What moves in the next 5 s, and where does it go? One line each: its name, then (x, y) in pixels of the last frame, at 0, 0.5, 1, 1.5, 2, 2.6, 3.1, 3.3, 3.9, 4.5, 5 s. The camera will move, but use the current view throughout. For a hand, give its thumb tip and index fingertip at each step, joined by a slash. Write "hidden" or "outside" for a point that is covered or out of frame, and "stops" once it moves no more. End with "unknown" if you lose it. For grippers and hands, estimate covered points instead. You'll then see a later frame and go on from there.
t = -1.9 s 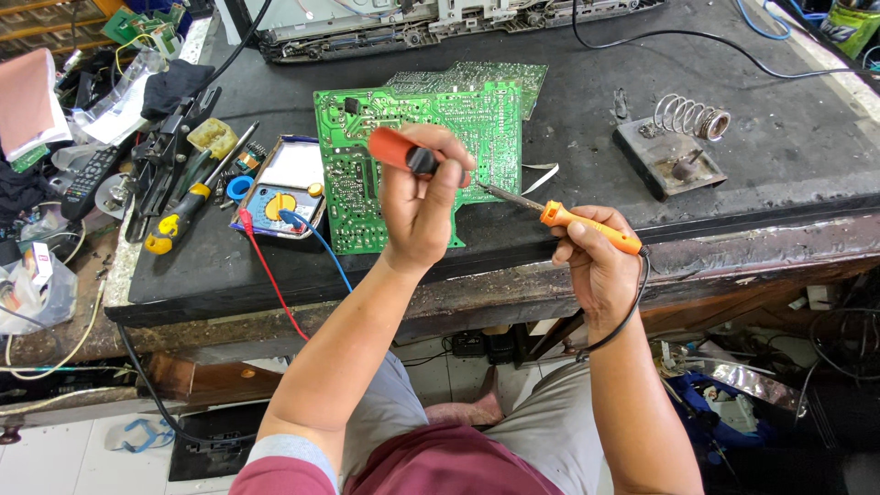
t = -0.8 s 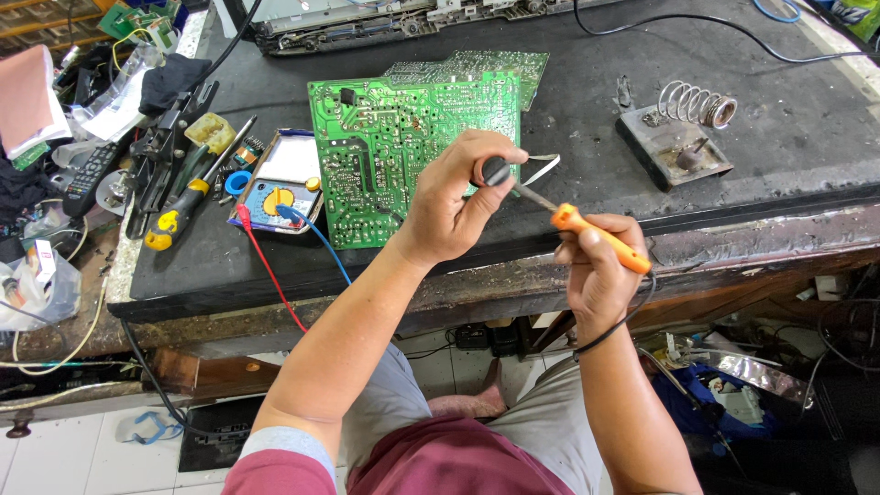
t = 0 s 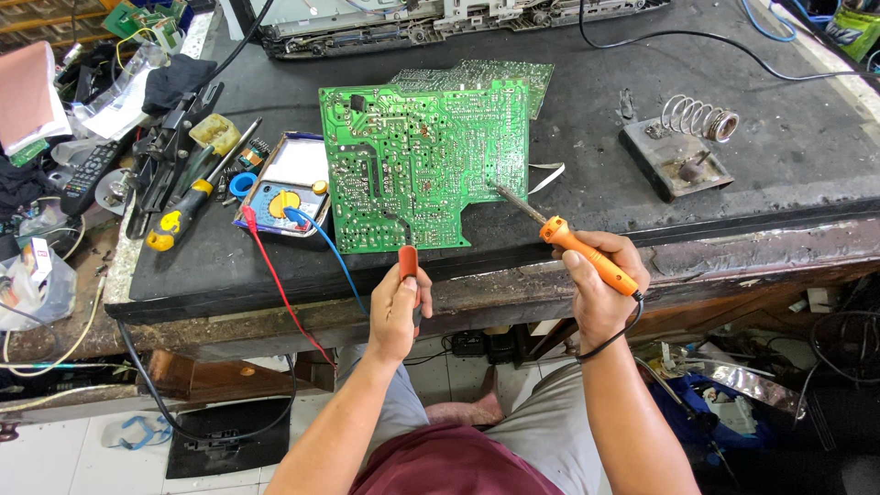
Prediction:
orange-handled soldering iron: (565, 239) (558, 242) (550, 246) (530, 259) (524, 262) (570, 257) (562, 254) (561, 251) (564, 246) stops
red and black desoldering pump: (410, 279) (417, 253) (429, 173) (445, 164) (456, 164) (426, 283) (378, 315) (372, 321) (364, 303) (364, 298) (359, 298)
left hand: (414, 282)/(431, 287) (445, 262)/(462, 259) (466, 172)/(466, 164) (476, 162)/(475, 150) (489, 165)/(487, 157) (433, 293)/(441, 324) (376, 314)/(389, 307) (395, 319)/(372, 286) (386, 299)/(335, 259) (385, 294)/(331, 254) (378, 295)/(331, 256)
right hand: (570, 252)/(587, 237) (562, 255)/(575, 242) (553, 260)/(568, 246) (521, 280)/(544, 260) (515, 282)/(537, 263) (570, 275)/(588, 262) (561, 269)/(580, 257) (558, 266)/(579, 253) (563, 264)/(581, 247) stops

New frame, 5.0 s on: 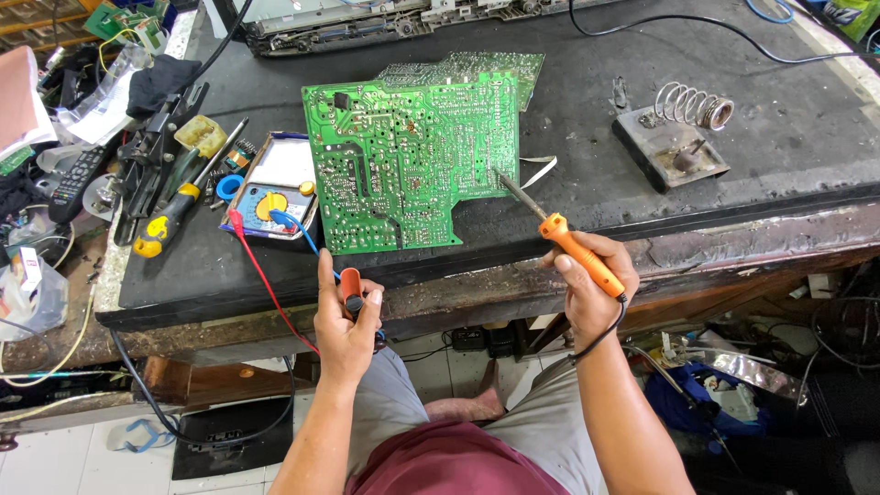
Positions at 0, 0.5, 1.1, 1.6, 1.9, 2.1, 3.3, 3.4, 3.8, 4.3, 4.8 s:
orange-handled soldering iron: (562, 237) (591, 202) (588, 196) (592, 199) (589, 194) (587, 193) (583, 195) (593, 186) (585, 187) stops
right hand: (560, 257)/(577, 236) (609, 216)/(611, 198) (605, 209)/(606, 191) (606, 215)/(611, 195) (604, 209)/(608, 193) (602, 206)/(607, 190) (599, 206)/(605, 190) (607, 201)/(611, 184) (600, 199)/(604, 186) stops

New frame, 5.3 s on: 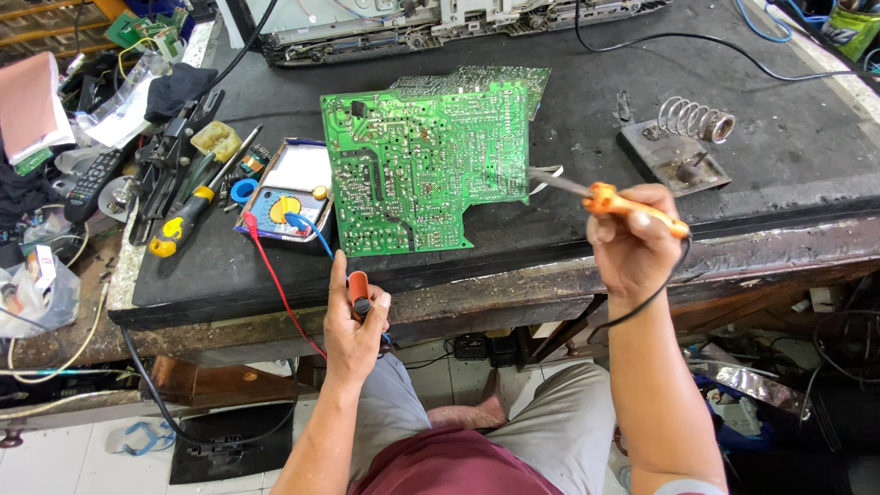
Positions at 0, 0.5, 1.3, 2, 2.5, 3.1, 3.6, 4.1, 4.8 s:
orange-handled soldering iron: (612, 203) (607, 230) (609, 175) (593, 180) (596, 179) (591, 178) (608, 177) (604, 223) (595, 227)
right hand: (631, 218)/(627, 197) (623, 243)/(628, 229) (615, 179)/(630, 175) (591, 187)/(610, 175) (597, 187)/(614, 177) (592, 184)/(609, 173) (610, 185)/(624, 175) (608, 233)/(625, 223) (601, 236)/(617, 224)

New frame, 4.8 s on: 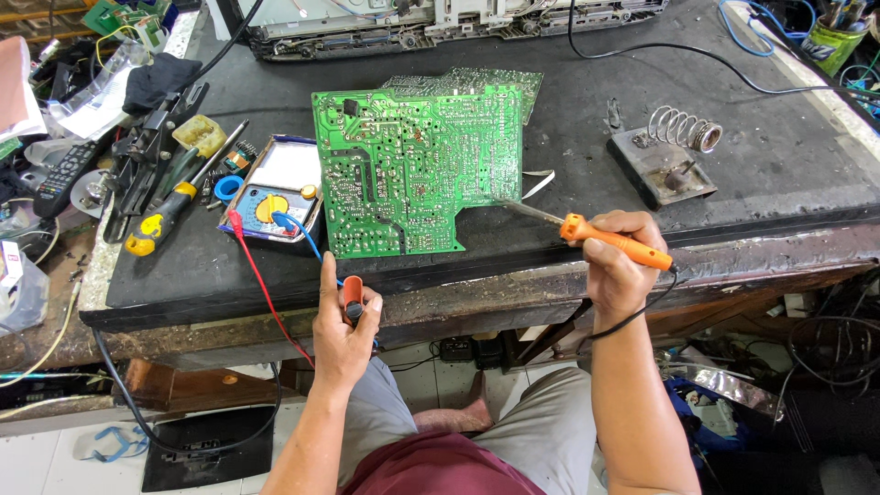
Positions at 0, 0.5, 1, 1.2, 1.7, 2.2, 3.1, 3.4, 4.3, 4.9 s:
orange-handled soldering iron: (586, 232) (596, 231) (607, 231) (613, 234) (600, 233) (593, 234) (588, 236) (594, 230) (576, 248) (579, 242)
red and black desoldering pump: (353, 305) (355, 306) (355, 306) (354, 306) (353, 306) (354, 306) (348, 314) (369, 300) (493, 123) (498, 114)
left hand: (377, 300)/(329, 258) (377, 301)/(330, 258) (378, 302)/(330, 259) (377, 302)/(329, 258) (377, 302)/(330, 258) (378, 300)/(330, 256) (374, 305)/(346, 266) (402, 313)/(399, 294) (520, 139)/(518, 113) (526, 134)/(522, 107)
right hand: (592, 242)/(607, 230) (598, 240)/(613, 232) (607, 238)/(621, 225) (616, 245)/(630, 233) (601, 245)/(616, 232) (589, 248)/(608, 236) (585, 253)/(604, 241) (595, 244)/(609, 232) (574, 263)/(591, 249) (577, 256)/(590, 241)

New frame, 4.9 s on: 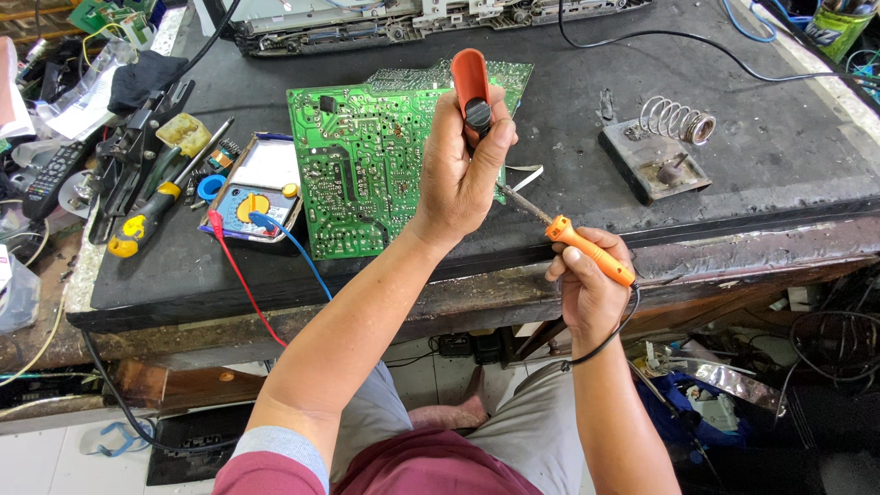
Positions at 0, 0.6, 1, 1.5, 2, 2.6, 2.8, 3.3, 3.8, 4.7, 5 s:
orange-handled soldering iron: (569, 238) (571, 240) (570, 241) (576, 228) (573, 228) (569, 207) (567, 230) stops
red and black desoldering pump: (476, 109) (474, 116) (473, 118) (472, 125) (314, 207) (286, 259) (288, 262) (300, 257) (302, 244) (308, 249) (305, 253)
left hand: (505, 129)/(501, 101) (504, 133)/(501, 112) (502, 136)/(500, 110) (499, 136)/(498, 114) (346, 218)/(338, 202) (310, 261)/(306, 250) (313, 262)/(309, 252) (321, 261)/(312, 247) (323, 247)/(311, 232) (329, 254)/(318, 239) (328, 257)/(319, 241)
right hand: (568, 252)/(581, 237) (568, 258)/(583, 239) (568, 260)/(582, 240) (577, 237)/(589, 223) (568, 242)/(585, 222) (563, 226)/(579, 199) (558, 244)/(579, 218) (572, 241)/(584, 229) stops

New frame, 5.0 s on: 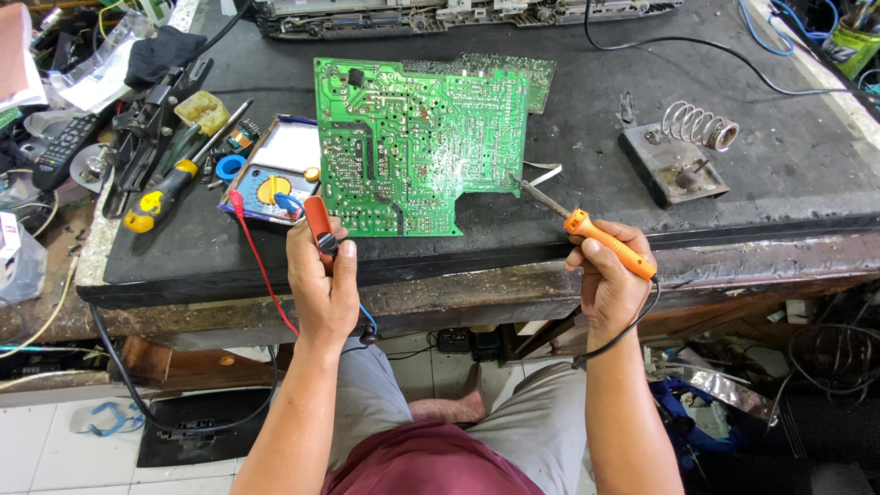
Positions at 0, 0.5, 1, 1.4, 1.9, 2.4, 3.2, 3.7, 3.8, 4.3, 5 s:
orange-handled soldering iron: (587, 230) (588, 228) (586, 231) (586, 227) (581, 233) (573, 246) (560, 253) (573, 248) (571, 247) (580, 260) (730, 149)
red and black desoldering pump: (325, 238) (327, 239) (325, 240) (325, 239) (327, 240) (323, 250) (327, 258) (366, 261) (342, 253) (212, 196) (76, 120)
left hand: (348, 243)/(339, 227) (349, 246)/(342, 231) (349, 246)/(341, 230) (349, 246)/(342, 231) (350, 248)/(342, 232) (346, 256)/(342, 238) (351, 262)/(345, 247) (388, 273)/(393, 259) (376, 240)/(356, 243) (232, 202)/(225, 194) (84, 167)/(79, 158)
right hand: (589, 243)/(601, 230) (589, 242)/(602, 229) (589, 244)/(603, 231) (588, 240)/(600, 226) (581, 242)/(595, 230) (561, 262)/(581, 246) (563, 272)/(557, 259) (562, 262)/(577, 248) (558, 262)/(573, 247) (568, 276)/(588, 262) (739, 204)/(697, 192)

